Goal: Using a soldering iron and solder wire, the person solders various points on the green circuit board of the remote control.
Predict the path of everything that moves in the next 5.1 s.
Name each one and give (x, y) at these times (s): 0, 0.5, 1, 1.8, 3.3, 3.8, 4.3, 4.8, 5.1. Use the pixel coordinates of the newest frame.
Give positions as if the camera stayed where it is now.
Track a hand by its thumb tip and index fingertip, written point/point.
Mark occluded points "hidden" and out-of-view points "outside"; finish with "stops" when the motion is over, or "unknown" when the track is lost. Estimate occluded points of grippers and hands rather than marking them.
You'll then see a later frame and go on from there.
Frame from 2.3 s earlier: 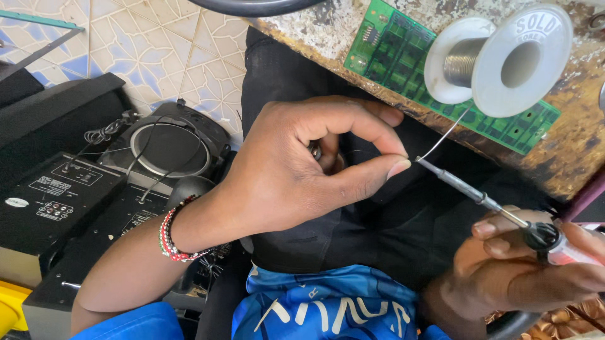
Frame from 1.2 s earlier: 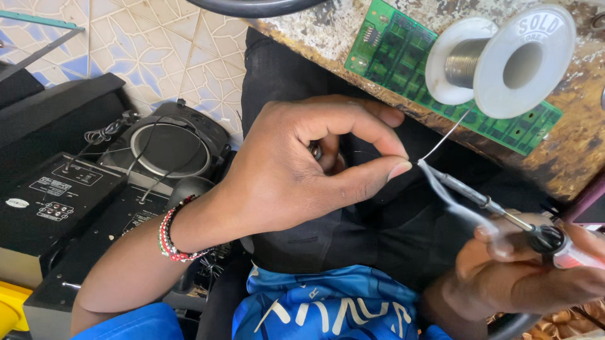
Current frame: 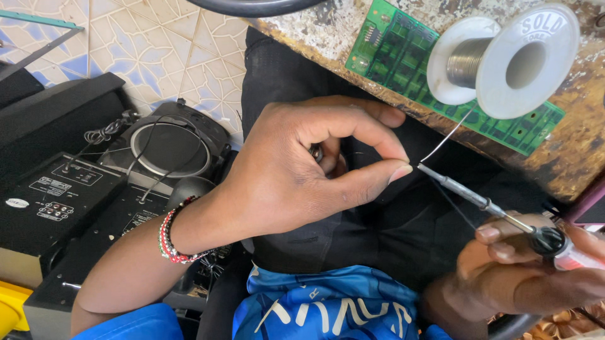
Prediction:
soldering iron: (539, 235) (546, 240) outside (567, 254) (575, 181) outside outside (581, 243) (572, 239)
short thin wire piece: (413, 164) (412, 166) (453, 208) (456, 226) (559, 144) (541, 123) (534, 108) stops
left hand: (402, 173)/(398, 169) (401, 174)/(397, 170) (442, 218)/(448, 211) (454, 237)/(457, 220) (539, 140)/(536, 136) (514, 138)/(530, 121) (513, 123)/(517, 116) (518, 119)/(519, 113) (518, 120)/(519, 115)
right hand: (588, 288)/(549, 230) (600, 298)/(578, 230) (521, 294)/(490, 276) (458, 266)/(498, 280) (483, 211)/(509, 210) (529, 263)/(569, 258) outside/(577, 280) outside/(572, 260) outside/(572, 262)

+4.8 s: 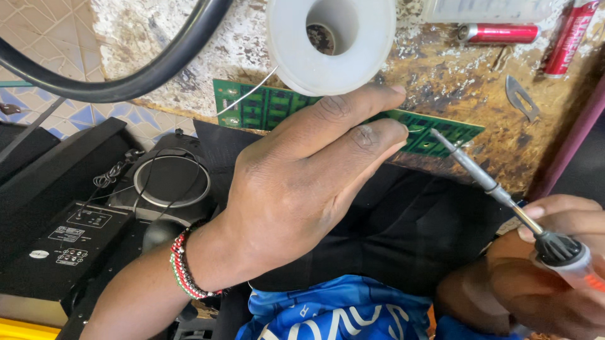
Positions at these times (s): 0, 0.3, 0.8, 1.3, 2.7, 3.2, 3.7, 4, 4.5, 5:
soldering iron: (546, 239) (539, 235) (541, 234) (550, 237) (556, 234) (557, 235) (559, 235) (557, 235) stops
right hand: (596, 323)/(543, 257) (595, 323)/(543, 259) (598, 319)/(539, 255) (596, 332)/(541, 258) (603, 318)/(545, 259) (602, 319)/(556, 255) (604, 321)/(551, 259) (604, 322)/(550, 258) (601, 319)/(546, 249) (599, 325)/(550, 250)

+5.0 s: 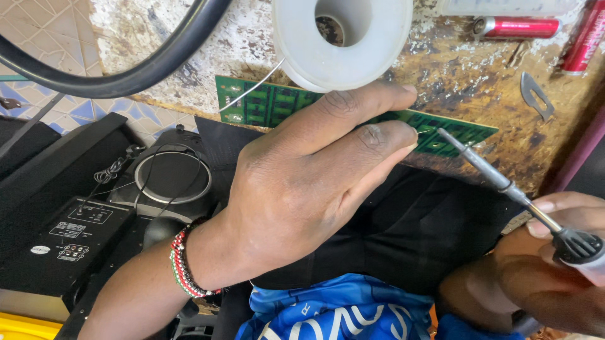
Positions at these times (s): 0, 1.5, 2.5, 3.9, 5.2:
soldering iron: (562, 236) (562, 236) (563, 237) (542, 232) (554, 237)
short thin wire piece: (423, 133) (423, 134) (418, 132) (409, 127) (409, 126)
left hand: (407, 150)/(407, 145) (406, 150)/(407, 148) (400, 138)/(399, 148) (359, 137)/(371, 171) (382, 125)/(386, 150)
right hand: outside/(559, 251) outside/(557, 256) outside/(556, 253) (599, 322)/(553, 261) outside/(539, 259)

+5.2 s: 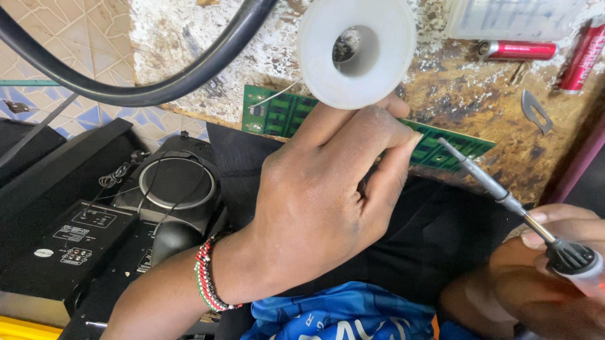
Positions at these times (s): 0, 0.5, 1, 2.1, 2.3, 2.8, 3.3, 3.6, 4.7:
soldering iron: (557, 246) (561, 243) (559, 241) (546, 238) (548, 237) (551, 236) (549, 236) (549, 236) (559, 238)
left hand: (397, 134)/(401, 157) (407, 138)/(394, 159) (398, 138)/(388, 163) (387, 135)/(383, 170) (386, 135)/(384, 172) (382, 137)/(385, 169) (380, 139)/(384, 171) (382, 136)/(384, 168) (377, 152)/(384, 179)
right hand: outside/(542, 267) (603, 330)/(551, 264) outside/(552, 261) (599, 321)/(549, 265) (600, 323)/(541, 267) (604, 327)/(545, 267) (604, 323)/(543, 265) (603, 324)/(544, 262) outside/(547, 266)

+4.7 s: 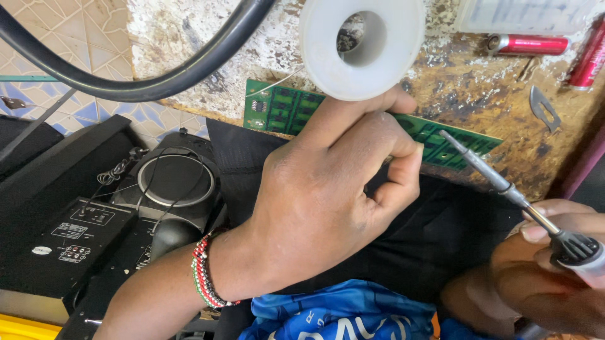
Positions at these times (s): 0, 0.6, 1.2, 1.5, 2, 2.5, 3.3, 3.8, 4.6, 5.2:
soldering iron: (561, 237) (557, 235) (551, 236) (551, 234) (547, 234) (551, 230) (552, 258) (490, 247) (478, 237) (478, 238)
short thin wire piece: (424, 144) (422, 135) (421, 133) (422, 132) (422, 133) (421, 131) (420, 129) (423, 131) stops
left hand: (380, 150)/(387, 178) (379, 146)/(387, 172) (381, 141)/(387, 169) (382, 137)/(383, 175) (382, 133)/(383, 172) (381, 136)/(385, 170) (390, 128)/(386, 164) (391, 130)/(391, 161) (391, 134)/(387, 170) (389, 134)/(386, 173)
right hand: outside/(547, 265) outside/(545, 264) (603, 330)/(541, 265) outside/(543, 261) outside/(549, 262) (602, 323)/(541, 263) (554, 240)/(571, 234) (482, 307)/(472, 297) (475, 305)/(456, 291) (480, 313)/(454, 290)

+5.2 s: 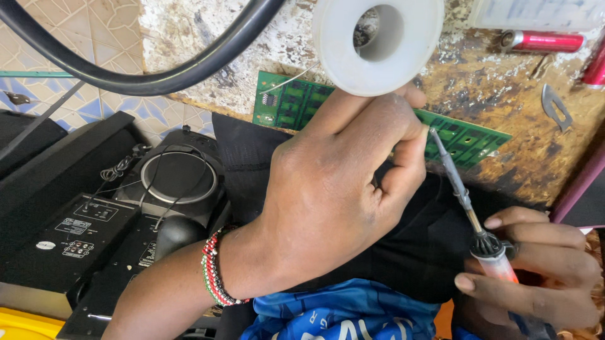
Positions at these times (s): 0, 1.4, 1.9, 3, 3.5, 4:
soldering iron: (482, 236) (490, 238) (497, 242) (537, 260) hidden hidden
green circuit board: (378, 121) (376, 121) (377, 121) (376, 120) (389, 127) (396, 100)
left hand: (396, 127)/(392, 166) (393, 129)/(393, 165) (393, 128)/(394, 163) (399, 147)/(392, 174) (422, 148)/(424, 149) (418, 121)/(422, 116)
right hand: (484, 311)/(458, 288) (483, 305)/(470, 292) (506, 282)/(488, 288) (564, 267)/(589, 272) unknown

